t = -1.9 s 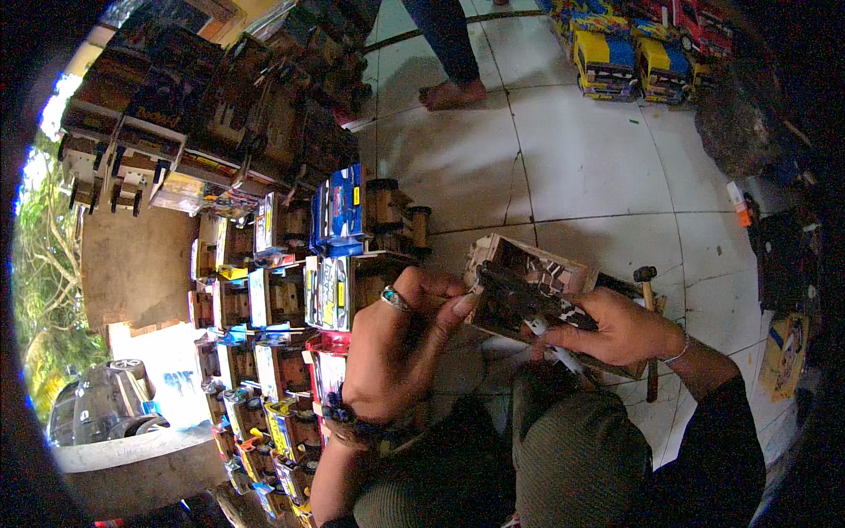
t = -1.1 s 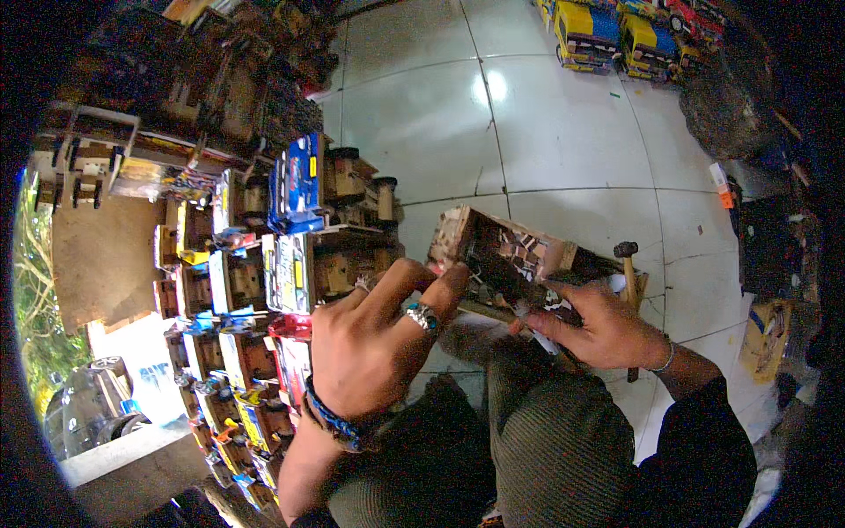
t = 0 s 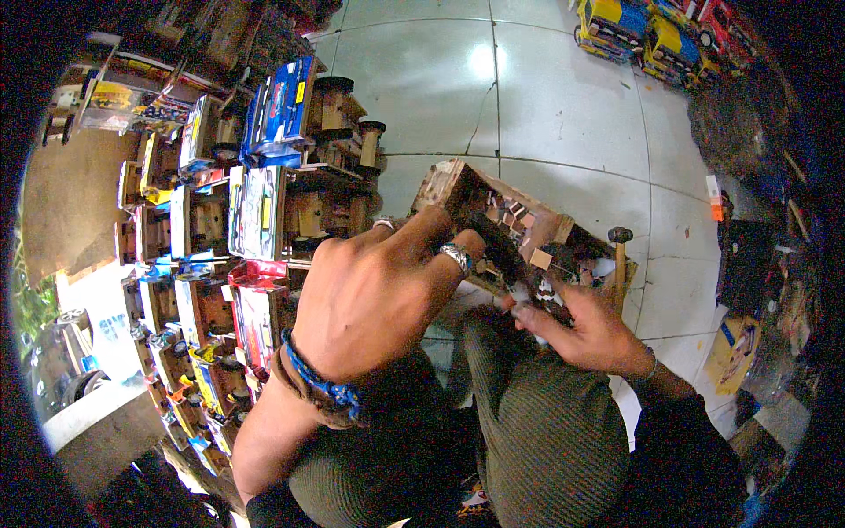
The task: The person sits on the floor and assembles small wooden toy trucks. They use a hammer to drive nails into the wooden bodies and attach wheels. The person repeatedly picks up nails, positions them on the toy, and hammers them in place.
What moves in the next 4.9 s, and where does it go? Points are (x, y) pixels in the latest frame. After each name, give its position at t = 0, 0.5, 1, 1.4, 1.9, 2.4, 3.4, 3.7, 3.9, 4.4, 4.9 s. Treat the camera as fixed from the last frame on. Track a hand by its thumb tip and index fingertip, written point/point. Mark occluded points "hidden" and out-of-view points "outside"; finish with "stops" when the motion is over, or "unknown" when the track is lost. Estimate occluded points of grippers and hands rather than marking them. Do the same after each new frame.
white-handled cutting pliers: (518, 271) (529, 270) (525, 284) (551, 256) (527, 202) (434, 197) stops
wooden-handled hammer: (621, 267) (621, 267) (621, 267) (621, 267) (621, 267) (621, 267) (639, 261) (638, 265) (641, 263) (420, 181) (218, 232)
small square wooden piece: hidden hidden hidden hidden (348, 192) (231, 185) (251, 236) (256, 237) (253, 241) hidden hidden
left hand: (439, 272)/(462, 245) (457, 252)/(479, 231) (467, 263)/(482, 243) (458, 253)/(487, 228) (392, 203)/(355, 157) (235, 222)/(236, 198) (241, 237)/(246, 230) (248, 242)/(251, 234) (245, 243)/(253, 240) (245, 241)/(252, 234) (253, 231)/(261, 226)
right hand: (520, 318)/(511, 288) (507, 319)/(523, 333) (508, 323)/(515, 300) (546, 286)/(543, 261) (535, 235)/(545, 194) (455, 212)/(422, 187) (648, 282)/(656, 270) (623, 290)/(645, 275) (633, 291)/(650, 273) (497, 205)/(478, 152) (349, 213)/(263, 189)

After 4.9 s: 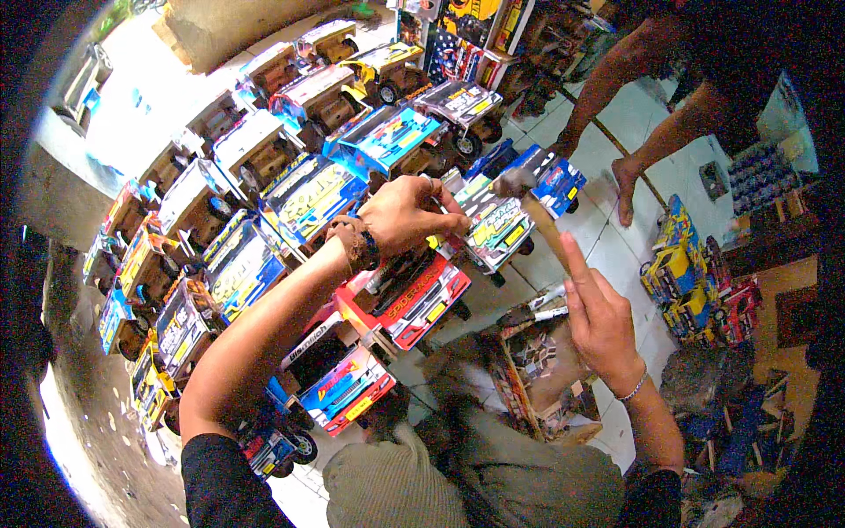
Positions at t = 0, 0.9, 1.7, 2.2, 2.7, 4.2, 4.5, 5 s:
wooden-handled hammer: (545, 227) (559, 232) (522, 242) (557, 225) (619, 268) (647, 315) (627, 301) (599, 316)
small square wooden piece: hidden hidden hidden hidden hidden (577, 266) (479, 200) (455, 220)
left hand: (461, 221)/(452, 220) (466, 219)/(452, 222) (465, 219)/(456, 223) (464, 215)/(455, 219) (464, 222)/(448, 208) (573, 258)/(570, 239) (488, 201)/(476, 188) (455, 206)/(447, 209)
right hand: (565, 289)/(568, 236) (576, 289)/(586, 240) (557, 299)/(546, 252) (571, 288)/(579, 237) (613, 311)/(629, 273) (615, 356)/(624, 339) (592, 337)/(597, 319) (573, 356)/(576, 338)

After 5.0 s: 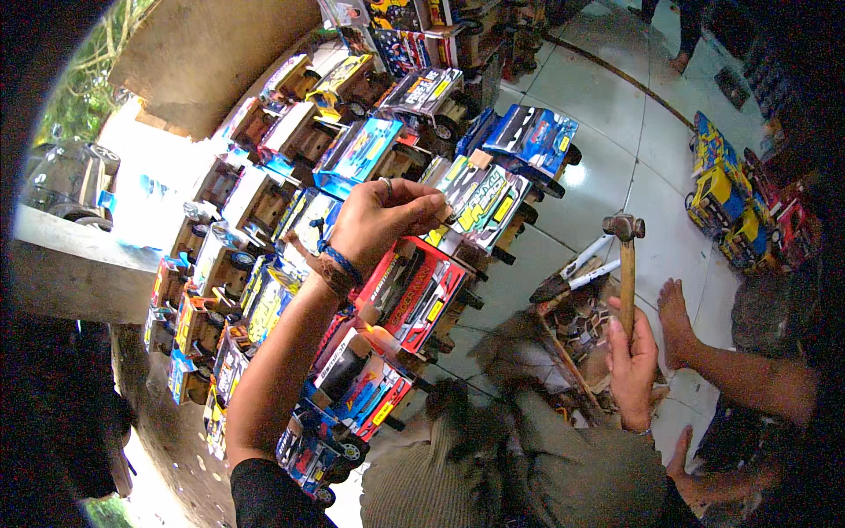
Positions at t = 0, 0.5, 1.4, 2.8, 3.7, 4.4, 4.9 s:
wooden-handled hammer: (627, 275) (620, 273) (534, 214) (511, 216) (530, 214) (693, 329) (655, 396)
left hand: (437, 199)/(436, 202) (441, 197)/(440, 206) (448, 197)/(449, 205) (450, 194)/(449, 202) (446, 202)/(445, 204) (441, 229)/(439, 209) (419, 185)/(447, 157)
right hand: (614, 322)/(614, 301) (609, 321)/(608, 301) (578, 271)/(567, 215) (571, 272)/(543, 219) (577, 274)/(561, 221) (685, 365)/(704, 336) (643, 418)/(653, 414)

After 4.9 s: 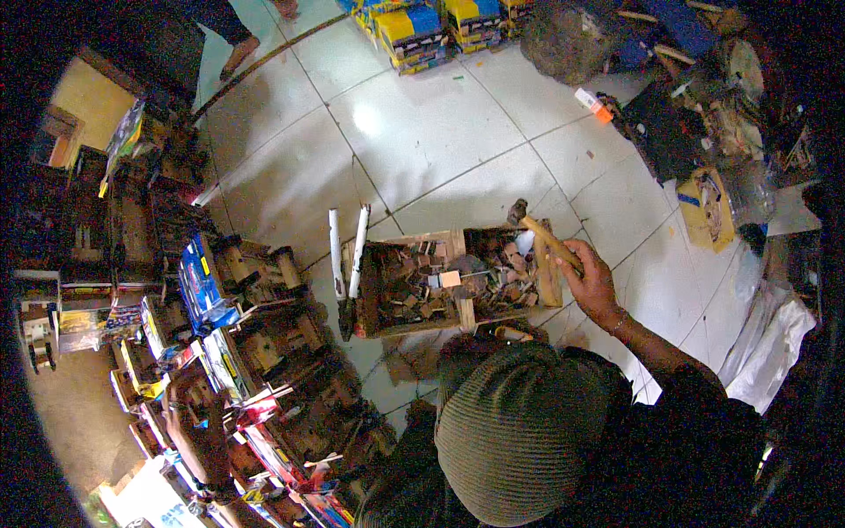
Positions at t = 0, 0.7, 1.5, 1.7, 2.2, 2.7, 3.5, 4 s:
white-handled cutting pliers: (347, 280) (347, 280) (347, 280) (347, 280) (347, 280) (347, 280) (351, 280) (350, 257)
wooden-handled hammer: (547, 238) (531, 233) (528, 237) (529, 235) (523, 231) (515, 233) (466, 358) (466, 358)
small square wooden piece: (450, 279) (450, 279) (450, 279) (450, 279) (450, 279) (450, 279) (366, 333) (288, 383)
left hand: (207, 397)/(191, 370) (415, 309)/(410, 269) (414, 307)/(415, 288) (412, 309)/(411, 300) (432, 278)/(420, 269) (451, 290)/(452, 272) (193, 422)/(178, 402) (303, 380)/(282, 349)
right hand: (563, 259)/(569, 244) (551, 265)/(549, 246) (555, 264)/(555, 245) (554, 265)/(554, 244) (553, 266)/(551, 242) (550, 268)/(551, 236) (368, 250)/(343, 253) (391, 252)/(354, 236)

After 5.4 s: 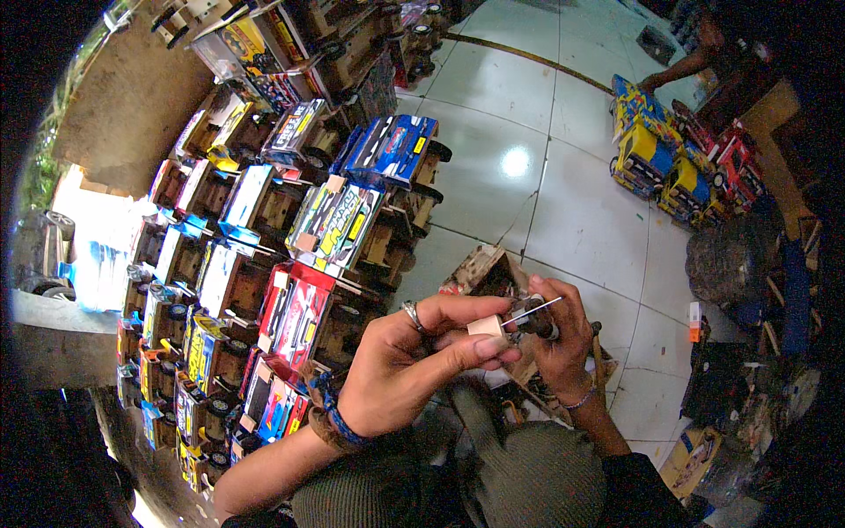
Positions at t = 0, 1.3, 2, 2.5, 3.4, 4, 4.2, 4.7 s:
white-handled cutting pliers: (531, 317) (526, 318) (531, 331) (535, 353) (528, 318) (523, 317) (519, 318) (514, 296)
small square wooden piece: (485, 327) (483, 325) (471, 326) (478, 355) hidden hidden (441, 326) (430, 311)
thin metal nail: (531, 312) (528, 307) (512, 300) (501, 341) (485, 304) (482, 302) (472, 315) hidden
left hand: (488, 342)/(498, 301) (488, 339)/(496, 301) (470, 346)/(473, 307) (470, 373)/(486, 331) (447, 345)/(472, 312) (445, 340)/(468, 303) (464, 341)/(461, 299) (462, 297)/(463, 293)
right hand: (532, 323)/(535, 277) (534, 332)/(524, 284) (528, 343)/(528, 314) (535, 383)/(526, 353) (547, 349)/(531, 303) (538, 350)/(530, 306) (537, 354)/(530, 310) (550, 322)/(527, 276)

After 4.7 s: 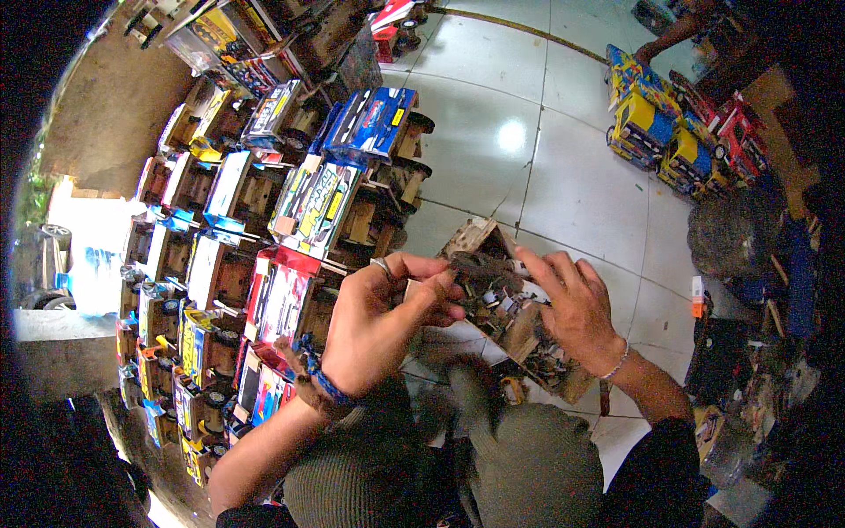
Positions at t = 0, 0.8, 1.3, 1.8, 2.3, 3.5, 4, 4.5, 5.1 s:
white-handled cutting pliers: (504, 272) (509, 316) (514, 316) (508, 270) (455, 253) stops
wooden-handled hammer: (605, 389) (605, 389) (605, 389) (605, 389) (605, 389) (643, 317) (597, 253) (469, 133) (145, 117)
thin metal nail: hidden hidden hidden (430, 222) (410, 264) hidden hidden hidden hidden
left hand: (445, 275)/(448, 270) (432, 283)/(448, 254) (433, 284)/(453, 250) (417, 238)/(414, 219) (396, 262)/(392, 236) (244, 114)/(251, 110) (277, 81)/(283, 85) (283, 82)/(290, 84) (283, 83)/(291, 84)
right hand: (545, 298)/(519, 250) (524, 351)/(516, 359) (523, 343)/(521, 361) (524, 302)/(517, 283) (474, 274)/(457, 241) (648, 339)/(650, 330) (630, 284)/(626, 280) (555, 187)/(557, 175) (347, 83)/(350, 67)

